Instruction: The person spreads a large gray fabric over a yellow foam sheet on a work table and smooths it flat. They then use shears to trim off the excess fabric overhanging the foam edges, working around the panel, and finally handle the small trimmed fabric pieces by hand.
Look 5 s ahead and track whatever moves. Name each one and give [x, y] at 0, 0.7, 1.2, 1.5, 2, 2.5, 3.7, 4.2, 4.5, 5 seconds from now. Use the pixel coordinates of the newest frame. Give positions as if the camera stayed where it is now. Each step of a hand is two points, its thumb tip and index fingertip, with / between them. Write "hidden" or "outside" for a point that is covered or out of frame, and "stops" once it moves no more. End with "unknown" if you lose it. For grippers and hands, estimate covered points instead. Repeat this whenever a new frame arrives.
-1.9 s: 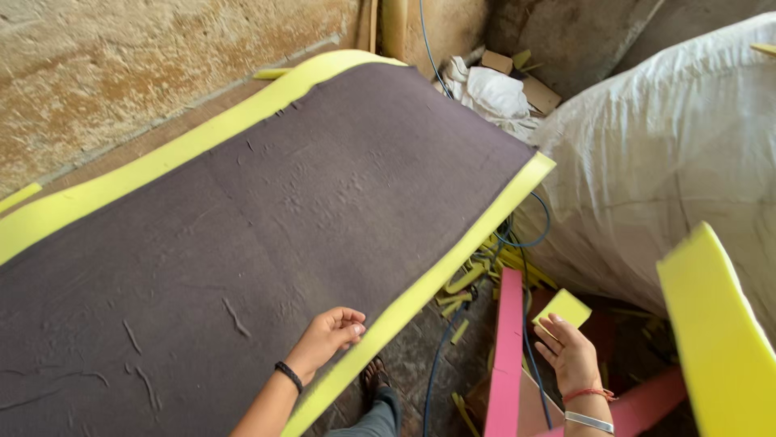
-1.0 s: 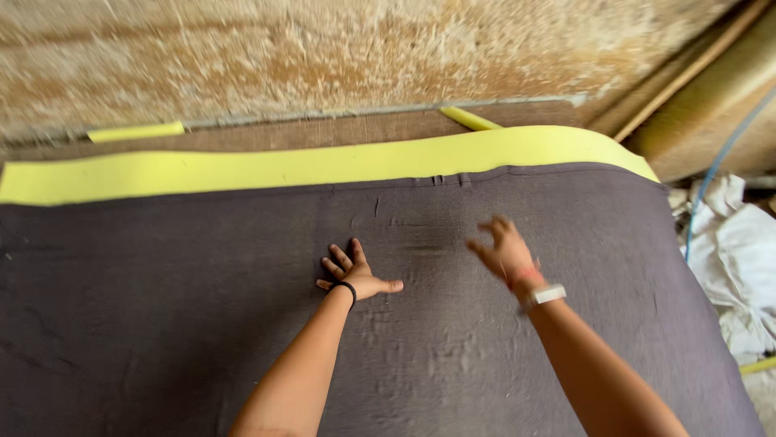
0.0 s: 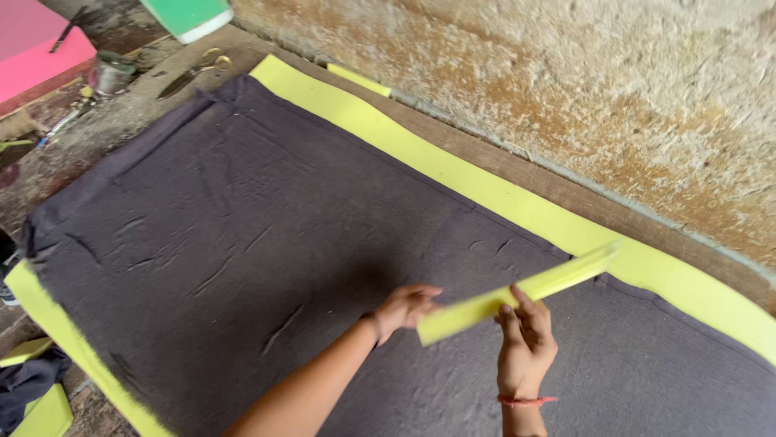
long yellow foam strip: [515, 295] outside hidden hidden hidden hidden hidden hidden hidden hidden
short yellow foam strip: [359, 80] [359, 80] [359, 80] [359, 80] [359, 80] [359, 80] [324, 139] hidden hidden hidden
left hand: [433, 295]/[443, 290] outside outside outside [159, 188]/[166, 172] [244, 147]/[253, 127] [247, 147]/[255, 126] [167, 230]/[181, 200] [88, 267]/[113, 236] [33, 275]/[50, 287]
right hand: [507, 309]/[512, 287] [15, 380]/[20, 367] [176, 263]/[181, 256] [226, 259]/[260, 238] [223, 195]/[256, 179] [306, 111]/[329, 108] [279, 150]/[276, 139] [263, 388]/[290, 391] [155, 286]/[189, 274] [55, 259]/[78, 250]

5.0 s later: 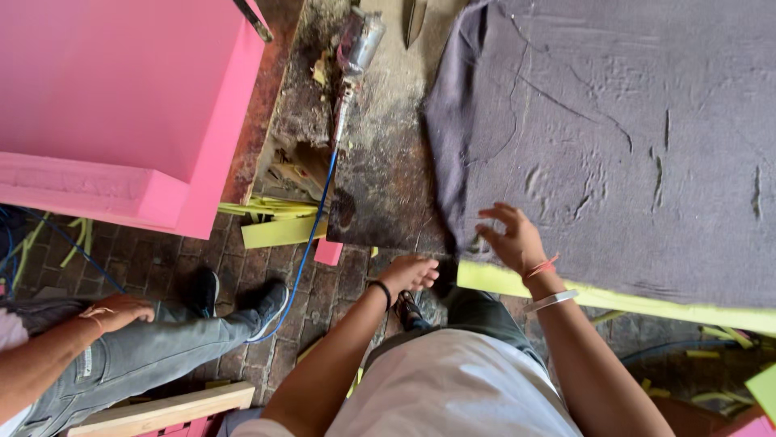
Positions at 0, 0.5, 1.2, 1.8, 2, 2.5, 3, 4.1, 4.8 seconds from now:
brass-handled shears: [415, 21] [415, 21] [421, 16] [440, 222] [414, 215] [460, 278] [498, 341] [465, 289] [472, 233]
left hand: [435, 259]/[437, 265] [453, 190]/[451, 190] [381, 153]/[381, 156] [438, 199]/[425, 205] [433, 205]/[414, 221] [456, 235]/[469, 270] [484, 252]/[484, 257] [437, 261]/[432, 248] [422, 250]/[423, 237]
right hand: [480, 230]/[482, 214] [471, 129]/[472, 117] [404, 43]/[420, 56] [457, 203]/[433, 211] [407, 274]/[403, 261] [438, 305]/[436, 321] [498, 369]/[483, 385] [452, 305]/[450, 325] [458, 241]/[459, 262]

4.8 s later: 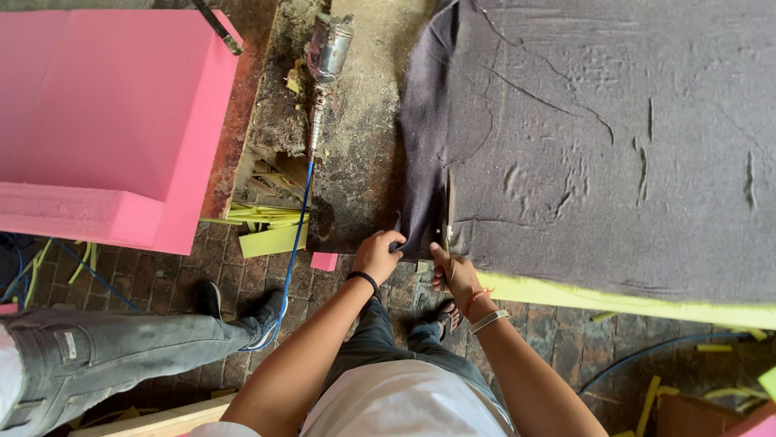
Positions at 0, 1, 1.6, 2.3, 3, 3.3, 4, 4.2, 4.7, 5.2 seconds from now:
brass-handled shears: [447, 233] [453, 166] [454, 149] [454, 115] [457, 63] [462, 42] outside outside [553, 206] [555, 274]
gray fabric offcut strip: hidden hidden hidden hidden hidden hidden hidden [422, 120] [420, 129] [469, 193]
left hand: [401, 253]/[401, 239] [390, 264]/[390, 263] [457, 62]/[448, 35] [429, 79]/[413, 48] stops
right hand: [435, 242]/[438, 264] [439, 180]/[445, 205] [447, 162]/[447, 185] [442, 123]/[444, 149] [446, 69]/[447, 95] [449, 47]/[454, 75] outside/[459, 20] [453, 6]/[461, 32] [529, 222]/[532, 248] [520, 295]/[512, 315]

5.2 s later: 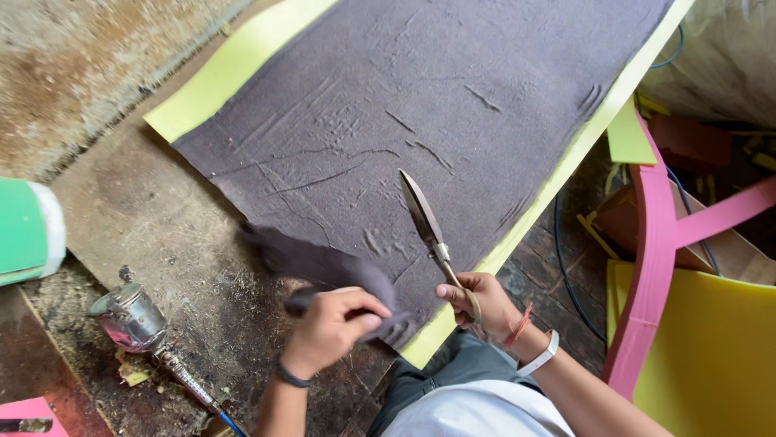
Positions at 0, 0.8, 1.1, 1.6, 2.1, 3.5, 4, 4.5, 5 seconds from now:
large gray fabric: [443, 121] [443, 121] [443, 121] [432, 72] outside [461, 8] stops
large yellow foam sheet: [436, 121] [436, 121] [436, 121] [425, 76] [438, 17] [416, 58] stops
brass-handled shears: [439, 250] outside outside [673, 82] outside [640, 63] [694, 2] outside outside
gray fabric offcut strip: [333, 277] [661, 317] [765, 300] hidden hidden hidden hidden hidden hidden
left hand: [373, 320]/[380, 314] [609, 291]/[608, 275] [542, 229]/[539, 232] [473, 192]/[482, 193] [414, 37]/[374, 61] [439, 175]/[410, 190] [527, 54]/[502, 46] [576, 3]/outside outside
right hand: [438, 287]/[451, 301] [750, 308]/[744, 307] outside [671, 88]/[638, 116] outside [638, 87]/[640, 100] [694, 18]/[689, 39] outside outside

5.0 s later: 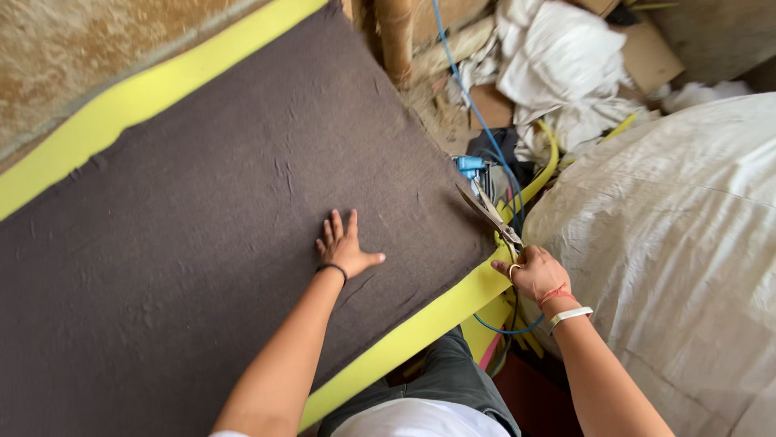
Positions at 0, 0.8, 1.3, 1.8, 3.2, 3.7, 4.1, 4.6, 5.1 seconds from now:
brass-handled shears: [504, 231] [469, 232] [456, 217] [447, 192] [422, 157] [374, 94] [375, 97] [368, 89] [359, 73]
left hand: [380, 262]/[348, 213] [380, 276]/[335, 223] [381, 273]/[336, 222] [382, 271]/[337, 220] [355, 216]/[300, 189] stops
right hand: [490, 268]/[520, 270] [466, 264]/[490, 269] [450, 242]/[474, 248] [437, 216]/[462, 222] [415, 178]/[438, 185] [364, 112]/[392, 120] [369, 117]/[394, 121] [360, 107]/[385, 113] [349, 91]/[376, 99]

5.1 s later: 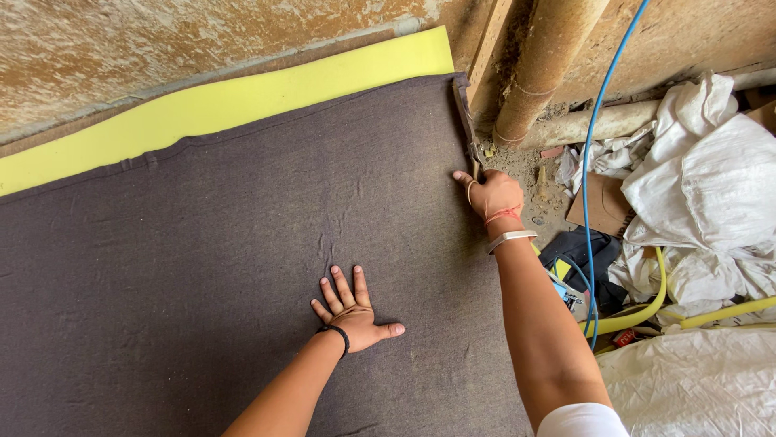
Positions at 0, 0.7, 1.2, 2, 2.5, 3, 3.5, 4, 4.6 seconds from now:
large gray fabric: [236, 279] [236, 279] [236, 279] [236, 279] [329, 242] [317, 234] [324, 227] [335, 227] [340, 215]
large yellow foam sheet: [236, 255] [236, 255] [236, 255] [236, 255] [326, 221] [315, 217] [322, 211] [332, 212] [338, 201]
brass-handled shears: [473, 152] [475, 123] [486, 104] [404, 181] [399, 184] [395, 182] [395, 182] [393, 181] [546, 150]
left hand: [403, 328]/[353, 268] [404, 327]/[354, 267] [404, 323]/[358, 261] [335, 165]/[324, 139] [360, 113]/[355, 107] [415, 88]/[418, 65] [439, 80]/[442, 65] [449, 75]/[461, 52] [450, 51]/[453, 32]
right hand: [452, 173]/[480, 185] [454, 148]/[484, 158] [460, 128]/[491, 139] [390, 203]/[396, 224] [387, 205]/[392, 227] [381, 204]/[389, 230] [381, 204]/[389, 230] [378, 204]/[387, 230] [534, 194]/[568, 177]

